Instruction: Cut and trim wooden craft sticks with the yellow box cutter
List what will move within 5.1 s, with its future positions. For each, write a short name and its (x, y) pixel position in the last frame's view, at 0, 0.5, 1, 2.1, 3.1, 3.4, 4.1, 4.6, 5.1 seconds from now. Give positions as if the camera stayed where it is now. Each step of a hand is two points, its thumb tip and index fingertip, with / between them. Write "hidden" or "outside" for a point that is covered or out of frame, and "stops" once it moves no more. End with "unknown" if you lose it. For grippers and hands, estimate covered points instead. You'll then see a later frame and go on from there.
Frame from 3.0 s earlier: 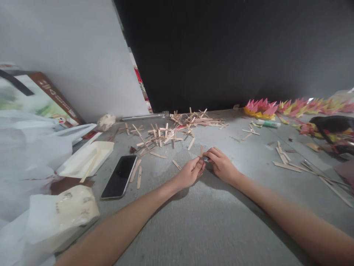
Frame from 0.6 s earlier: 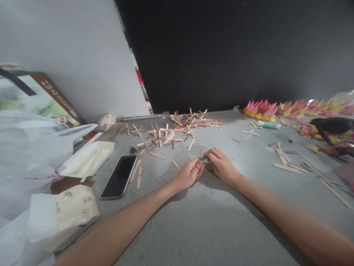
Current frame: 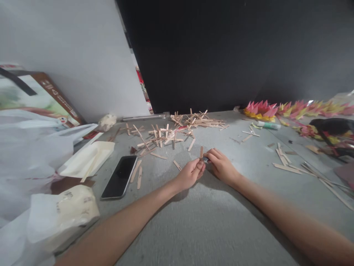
yellow and black box cutter: (207, 160) (206, 158) (206, 158) (212, 155) (208, 157) (208, 156) (214, 169) (215, 171) (215, 174)
wooden craft stick: (201, 154) (201, 153) (201, 153) (196, 150) (196, 149) (196, 150) (198, 150) (201, 150) (202, 151)
left hand: (205, 161)/(201, 172) (204, 159)/(201, 170) (204, 159)/(201, 169) (199, 155)/(197, 166) (201, 155)/(200, 153) (200, 155)/(197, 158) (199, 156)/(201, 163) (200, 157)/(200, 165) (201, 159)/(200, 166)
right hand: (210, 160)/(201, 160) (210, 160)/(201, 159) (211, 160)/(201, 159) (213, 156)/(205, 154) (209, 158)/(203, 157) (210, 159)/(203, 157) (207, 158)/(202, 160) (209, 160)/(206, 166) (210, 164)/(207, 168)

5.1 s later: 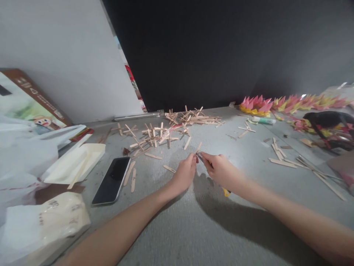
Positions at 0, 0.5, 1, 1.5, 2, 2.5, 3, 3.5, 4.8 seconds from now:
yellow and black box cutter: (212, 173) (213, 177) (213, 178) (213, 178) (215, 178) (206, 156) (215, 156) (220, 151) (219, 151)
wooden craft stick: (198, 150) (198, 149) (198, 149) (197, 150) (193, 148) (191, 147) (196, 151) (202, 159) (197, 155)
left hand: (197, 158)/(197, 165) (197, 157)/(197, 165) (197, 158)/(197, 166) (196, 157)/(196, 165) (194, 153)/(195, 162) (194, 152)/(193, 153) (197, 155)/(194, 161) (202, 161)/(198, 167) (203, 159)/(200, 155)
right hand: (207, 163)/(204, 167) (206, 165)/(205, 169) (204, 165)/(204, 169) (201, 159)/(200, 167) (200, 158)/(199, 165) (203, 158)/(198, 154) (202, 157)/(201, 155) (205, 153)/(210, 158) (205, 151)/(208, 158)

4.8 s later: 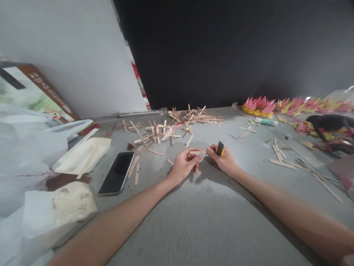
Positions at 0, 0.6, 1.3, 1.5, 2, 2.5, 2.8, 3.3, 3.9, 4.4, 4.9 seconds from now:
yellow and black box cutter: (220, 149) (219, 152) (217, 150) (214, 151) (210, 167) (211, 170) (212, 171) (214, 169) (216, 170) (212, 152) (209, 155)
wooden craft stick: (198, 152) (196, 154) (189, 150) (190, 150) (189, 148) (191, 148) (191, 149) (192, 148) (190, 148) (200, 153) (201, 155)
left hand: (204, 156)/(201, 153) (204, 156)/(199, 158) (192, 147)/(190, 151) (196, 149)/(189, 148) (198, 152)/(192, 146) (198, 156)/(194, 147) (198, 156)/(195, 148) (199, 155)/(195, 150) (197, 155)/(192, 150) (204, 161)/(202, 153) (203, 164)/(202, 154)
right hand: (207, 148)/(209, 156) (206, 150)/(211, 159) (206, 152)/(209, 146) (206, 153)/(208, 147) (200, 156)/(203, 164) (198, 157)/(202, 165) (198, 156)/(201, 165) (200, 155)/(200, 163) (201, 157)/(201, 165) (201, 156)/(205, 156) (203, 156)/(204, 155)

